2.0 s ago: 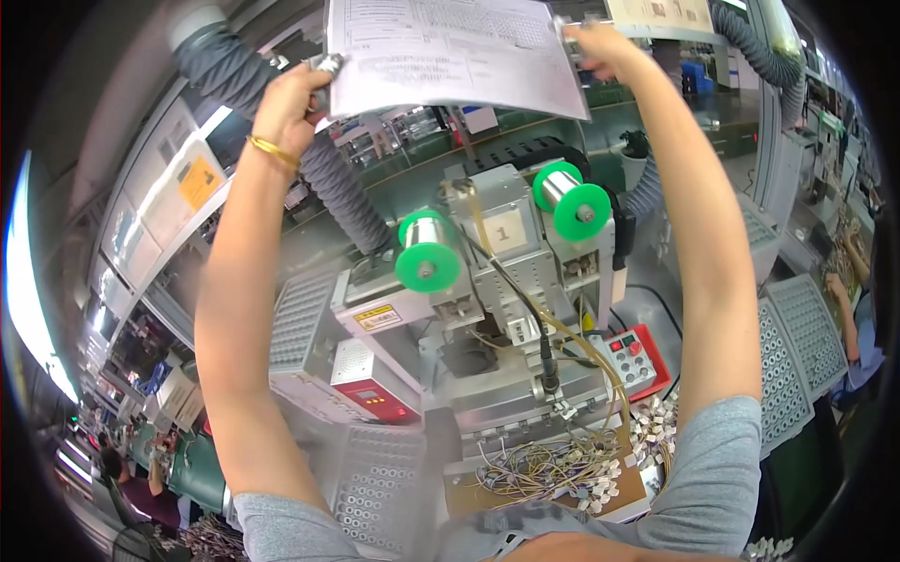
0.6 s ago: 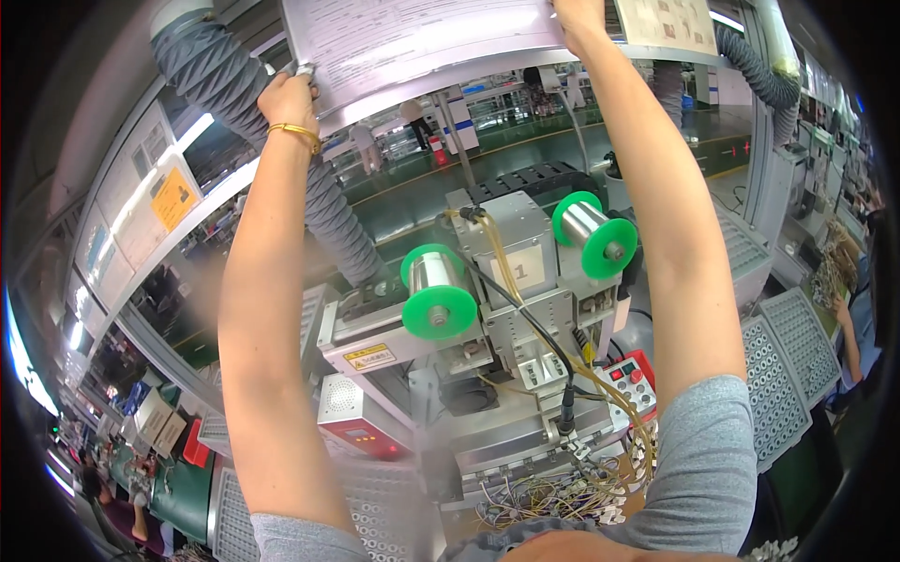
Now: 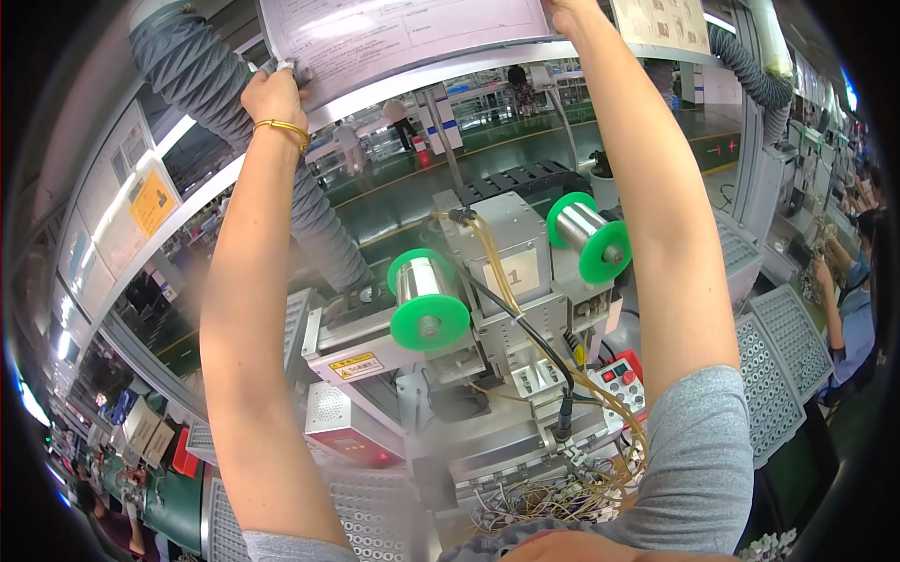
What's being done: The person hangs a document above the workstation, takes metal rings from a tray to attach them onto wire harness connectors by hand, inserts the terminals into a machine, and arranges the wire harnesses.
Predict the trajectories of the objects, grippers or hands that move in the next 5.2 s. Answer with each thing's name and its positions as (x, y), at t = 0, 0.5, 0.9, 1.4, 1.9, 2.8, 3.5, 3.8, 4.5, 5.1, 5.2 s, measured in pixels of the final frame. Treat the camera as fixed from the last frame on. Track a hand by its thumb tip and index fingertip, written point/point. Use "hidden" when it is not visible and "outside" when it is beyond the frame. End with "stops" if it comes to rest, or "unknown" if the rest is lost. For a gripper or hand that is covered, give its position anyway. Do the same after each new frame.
left hand: (292, 67)/(290, 66) (286, 65)/(284, 67) (295, 66)/(291, 66) (293, 70)/(294, 69) (324, 80)/(319, 83) (325, 558)/(324, 547) outside outside outside outside outside
right hand: outside outside outside outside outside outside outside outside (499, 558)/(486, 543) outside/(481, 558) outside/(481, 561)

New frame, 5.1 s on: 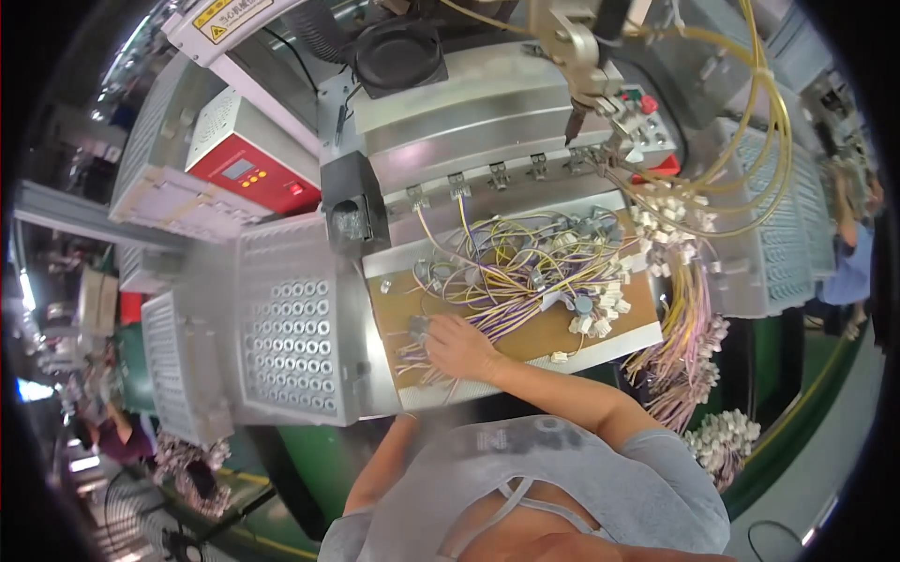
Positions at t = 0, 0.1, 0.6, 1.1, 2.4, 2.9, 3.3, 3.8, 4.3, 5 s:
yellow and purple wire harness: (426, 229) (426, 229) (426, 229) (426, 229) (426, 229) (435, 221) (431, 217) (432, 217) (438, 214) (451, 226)
left hand: (435, 383)/(429, 367) (429, 406)/(421, 392) (388, 402)/(377, 386) (380, 340)/(374, 323) (431, 277)/(424, 258) (441, 213)/(439, 223) (441, 214)/(440, 215) (440, 222)/(437, 223) (444, 222)/(441, 216) (424, 233)/(439, 226)
right hand: (433, 356)/(432, 343) (434, 358)/(433, 348) (454, 322)/(450, 320) (448, 332)/(438, 326) (641, 153)/(652, 134) (652, 129)/(664, 122) (656, 136)/(658, 120) (652, 127)/(659, 122) (651, 130)/(661, 124) (649, 115)/(653, 105)

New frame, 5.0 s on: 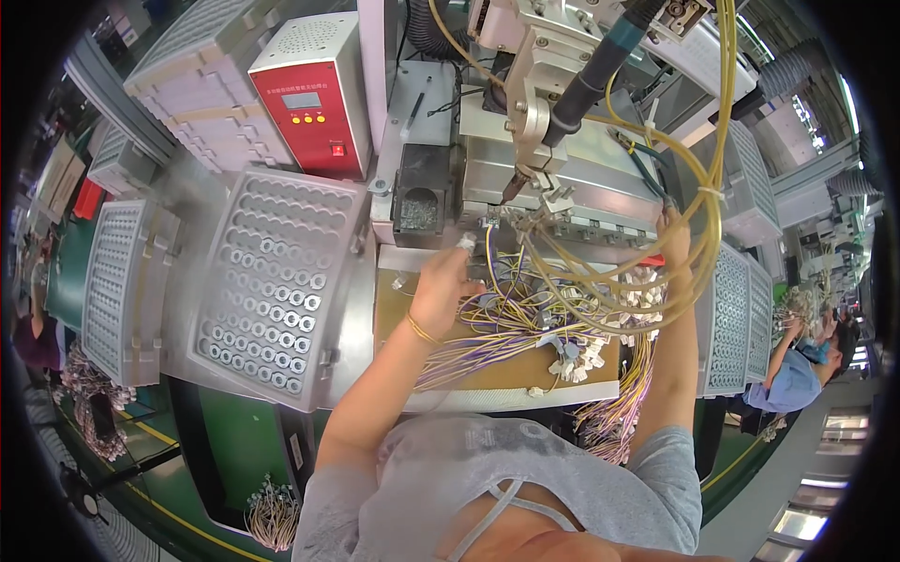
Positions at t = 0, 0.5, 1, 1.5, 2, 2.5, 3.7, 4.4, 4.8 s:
yellow and purple wire harness: (489, 253) (448, 291) hidden hidden hidden hidden hidden hidden hidden
yellow and purple wire harness: hidden hidden hidden (422, 305) (418, 309) (439, 330) (501, 261) hidden hidden
small metal ring: hidden hidden hidden hidden (367, 308) (423, 334) (498, 231) hidden hidden
left hand: (463, 250)/(476, 248) (428, 271)/(431, 276) (375, 348)/(383, 335) (295, 260)/(283, 257) (365, 308)/(361, 284) (422, 347)/(419, 312) (399, 288)/(397, 263) (379, 340)/(387, 323) (383, 345)/(392, 324)
right hand: (660, 216)/(666, 209) (665, 213)/(672, 201) (675, 251)/(687, 239) (438, 309)/(438, 305) (426, 316)/(427, 312) (444, 336)/(451, 330) (509, 242)/(510, 244) (455, 318)/(460, 312) (429, 344)/(428, 336)

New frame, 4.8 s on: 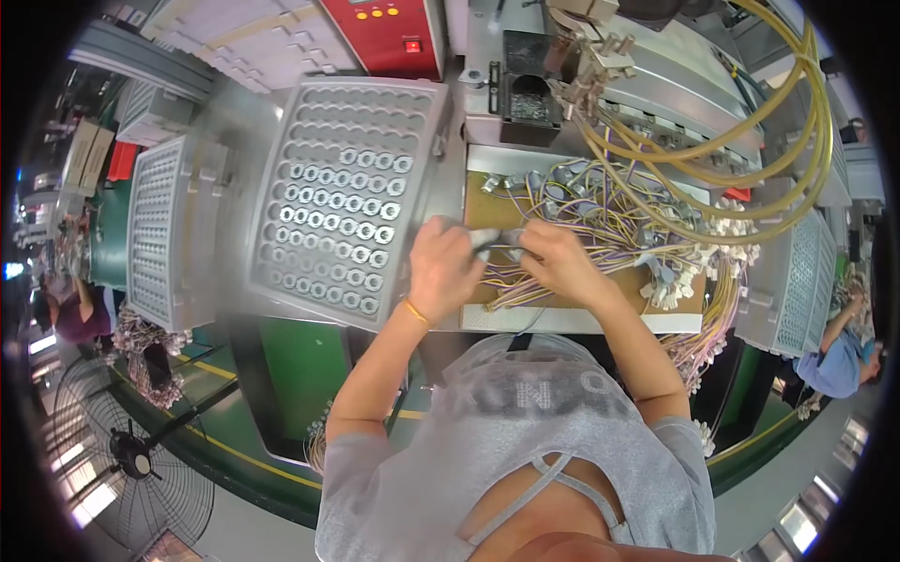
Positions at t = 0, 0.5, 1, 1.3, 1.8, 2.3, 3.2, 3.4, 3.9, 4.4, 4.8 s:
yellow and purple wire harness: (506, 247) (560, 229) (570, 237) (578, 238) (589, 240) (674, 194) (671, 162) stops
yellow and purple wire harness: hidden hidden hidden hidden hidden hidden hidden hidden (630, 262) (601, 244) (622, 255)
small metal ring: hidden (332, 161) (546, 228) (568, 238) (585, 231) (625, 192) (676, 139) stops
small metal ring: hidden hidden hidden hidden hidden hidden hidden hidden (348, 166) (555, 239) (575, 253)
left hand: (475, 257)/(488, 232) (353, 162)/(335, 150) (536, 244)/(531, 202) (551, 257)/(549, 214) (563, 232)/(572, 208) (558, 274)/(569, 261) (521, 242)/(529, 219) (542, 252)/(546, 231) (359, 167)/(343, 154) (554, 254)/(553, 217) (571, 272)/(573, 231)
right hand: (527, 256)/(528, 247) (559, 235)/(555, 222) (564, 238)/(568, 238) (573, 246)/(580, 245) (575, 235)/(574, 230) (676, 170)/(669, 170) (753, 185)/(759, 171) (699, 227)/(707, 207) (627, 260)/(618, 251) (587, 250)/(585, 246) (597, 257)/(599, 258)

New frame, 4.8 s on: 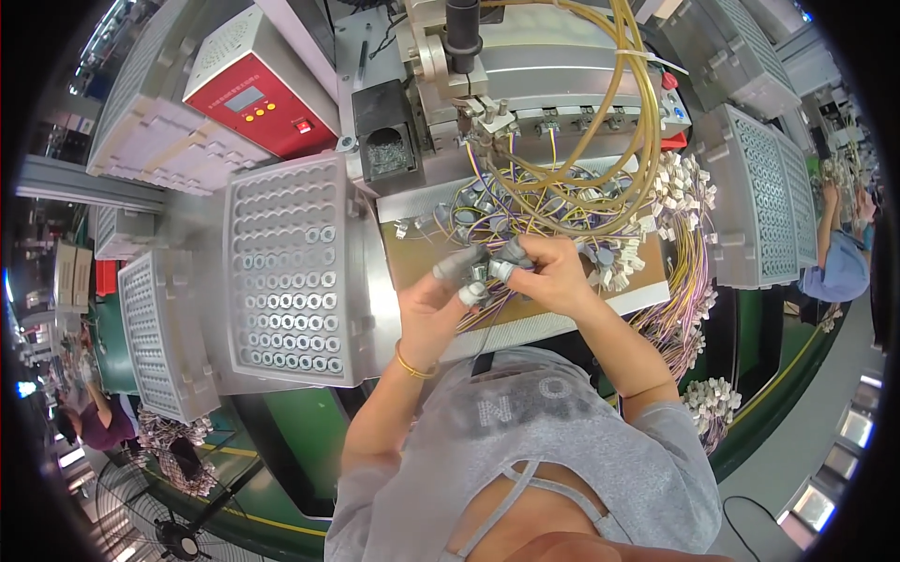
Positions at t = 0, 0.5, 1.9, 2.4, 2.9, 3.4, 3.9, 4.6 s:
yellow and purple wire harness: (499, 267) (502, 267) (602, 155) (589, 148) (580, 146) (568, 142) stops
small metal ring: (478, 273) (484, 274) (591, 130) (589, 121) hidden hidden hidden (583, 117)
small metal ring: hidden hidden hidden hidden hidden hidden (441, 262) (466, 267)
left hand: (479, 292)/(471, 252) (488, 295)/(479, 253) (516, 304)/(513, 296) (458, 304)/(470, 284) (423, 288)/(432, 262) (311, 244)/(288, 238) (441, 275)/(432, 243) (458, 283)/(456, 253)
right hand: (500, 270)/(504, 270) (506, 273)/(509, 271) (602, 147)/(601, 156) (598, 130)/(591, 137) (524, 244)/(523, 216) (467, 279)/(455, 263) (473, 269)/(473, 264) (480, 274)/(484, 277)

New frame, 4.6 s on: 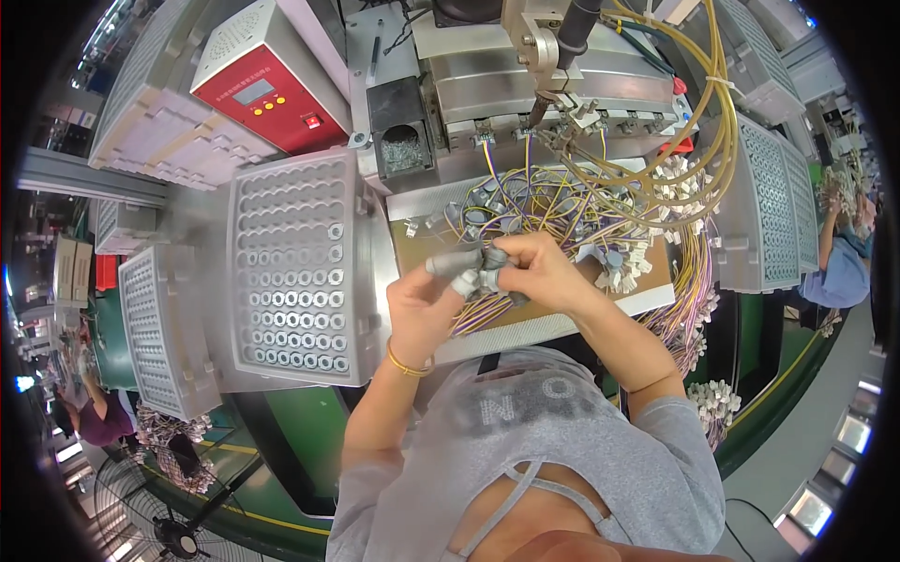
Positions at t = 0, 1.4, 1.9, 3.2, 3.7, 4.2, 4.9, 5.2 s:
yellow and purple wire harness: (492, 271) (636, 154) (639, 149) hidden hidden (605, 150) stops
yellow and purple wire harness: hidden hidden hidden (516, 300) (523, 289) (507, 262) (520, 267) (522, 278)
small metal ring: (480, 267) (638, 131) (636, 125) hidden hidden hidden (601, 124) (601, 124)
small metal ring: hidden hidden hidden hidden (252, 261) (310, 237) (499, 274) (507, 280)
left hand: (472, 283)/(470, 252) (420, 272)/(419, 254) (443, 278)/(443, 261) (536, 142)/(524, 99) (267, 253)/(251, 254) (316, 251)/(302, 230) (498, 293)/(492, 251) (507, 292)/(503, 260)
right hand: (493, 274)/(497, 277) (637, 142)/(633, 151) (639, 133)/(635, 148) (520, 314)/(511, 308) (522, 292)/(517, 285) (508, 268)/(507, 266) (519, 271)/(521, 270) (528, 283)/(534, 278)

